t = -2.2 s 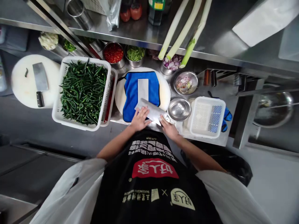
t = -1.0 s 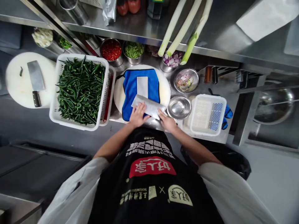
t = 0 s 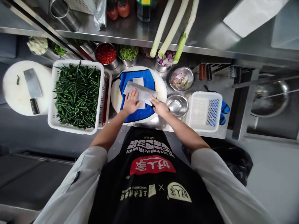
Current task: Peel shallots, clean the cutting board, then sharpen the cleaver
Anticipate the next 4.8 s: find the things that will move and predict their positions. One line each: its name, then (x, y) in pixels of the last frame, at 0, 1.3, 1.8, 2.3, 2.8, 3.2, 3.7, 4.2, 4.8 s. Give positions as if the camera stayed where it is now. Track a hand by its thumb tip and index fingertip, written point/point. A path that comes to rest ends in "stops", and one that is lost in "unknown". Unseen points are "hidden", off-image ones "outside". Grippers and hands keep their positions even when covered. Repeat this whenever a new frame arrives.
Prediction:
steel cleaver with dark handle: (142, 94) (146, 104) (149, 108) (144, 92) (141, 95) (138, 95) (142, 108) (146, 106) (144, 95)
left hand: (142, 103)/(138, 94) (144, 110)/(142, 100) (147, 113)/(144, 104) (143, 105)/(140, 96) (141, 106)/(138, 97) (139, 106)/(136, 96) (140, 112)/(137, 103) (143, 113)/(141, 103) (144, 108)/(142, 97)
right hand: (156, 109)/(150, 101) (157, 116)/(155, 106) (159, 118)/(158, 110) (157, 109)/(155, 100) (156, 108)/(152, 98) (154, 107)/(150, 98) (156, 111)/(151, 103) (159, 115)/(155, 106) (157, 112)/(155, 102)

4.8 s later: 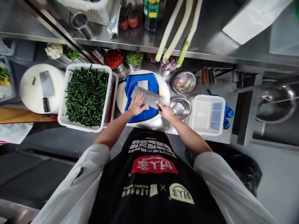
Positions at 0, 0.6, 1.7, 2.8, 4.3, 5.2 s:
steel cleaver with dark handle: (148, 97) (151, 108) (148, 108) (145, 92) (147, 106) (142, 94)
left hand: (147, 109)/(145, 99) (149, 115)/(146, 106) (147, 116)/(144, 105) (145, 106)/(142, 96) (146, 115)/(144, 105) (142, 106)/(139, 97)
right hand: (160, 114)/(158, 104) (162, 118)/(159, 111) (162, 115)/(158, 108) (158, 107)/(156, 99) (161, 116)/(157, 109) (156, 105)/(152, 98)

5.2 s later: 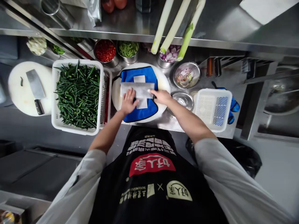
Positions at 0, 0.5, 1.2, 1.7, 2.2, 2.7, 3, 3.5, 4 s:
steel cleaver with dark handle: (139, 90) (137, 87) (142, 97) (143, 89) (145, 93) (148, 109) (140, 88) (147, 104) (151, 114)
left hand: (140, 104)/(136, 94) (139, 102)/(134, 91) (142, 108)/(139, 98) (144, 103)/(141, 93) (145, 106)/(143, 96) (146, 116)/(144, 105) (141, 103)/(138, 93) (146, 113)/(144, 102) (148, 118)/(145, 107)
right hand: (155, 102)/(150, 94) (154, 101)/(149, 91) (158, 107)/(154, 99) (158, 106)/(156, 96) (159, 110)/(157, 100) (161, 118)/(158, 109) (156, 105)/(153, 95) (161, 115)/(158, 106) (163, 119)/(160, 111)

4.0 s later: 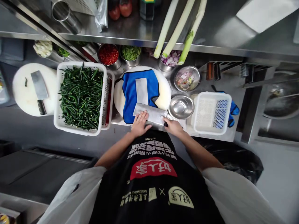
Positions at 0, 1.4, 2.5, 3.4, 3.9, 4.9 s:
steel cleaver with dark handle: (151, 114) (139, 87) (149, 105) (143, 88) (142, 89) (143, 101)
left hand: (149, 118)/(146, 107) (140, 102)/(137, 92) (147, 113)/(146, 103) (144, 102)/(141, 92) (137, 92)/(136, 86) (131, 120)/(135, 109)
right hand: (164, 119)/(161, 111) (156, 102)/(151, 92) (161, 116)/(159, 107) (158, 106)/(155, 96) (155, 105)/(152, 95) (159, 101)/(161, 102)

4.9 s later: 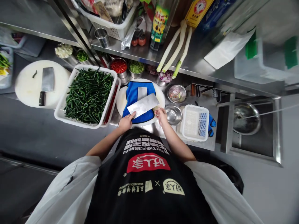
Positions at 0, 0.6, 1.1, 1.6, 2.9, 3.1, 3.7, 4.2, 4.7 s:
steel cleaver with dark handle: (143, 106) (140, 107) (138, 103) (139, 103) (139, 98) (140, 109) (139, 98) (139, 110) (138, 111)
left hand: (130, 121)/(135, 112) (131, 120)/(132, 110) (129, 116)/(129, 105) (131, 116)/(131, 106) (130, 113)/(131, 103) (130, 119)/(133, 109) (131, 115)/(132, 105) (130, 120)/(132, 111) (129, 121)/(130, 111)
right hand: (156, 106)/(157, 109) (149, 103)/(152, 107) (148, 98)/(148, 103) (169, 109)/(170, 111) (149, 97)/(153, 96) (150, 101)/(154, 102) (150, 98)/(153, 99) (150, 102)/(153, 103) (149, 102)/(152, 104)

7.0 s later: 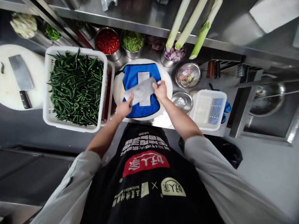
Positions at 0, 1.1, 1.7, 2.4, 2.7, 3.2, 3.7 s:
steel cleaver with dark handle: (140, 91) (139, 89) (143, 99) (143, 111) (141, 106) (139, 102) (137, 88)
left hand: (131, 112)/(131, 100) (131, 113)/(131, 100) (133, 114)/(134, 101) (132, 118)/(134, 106) (131, 117)/(132, 104) (131, 118)/(132, 105) (130, 112)/(131, 99)

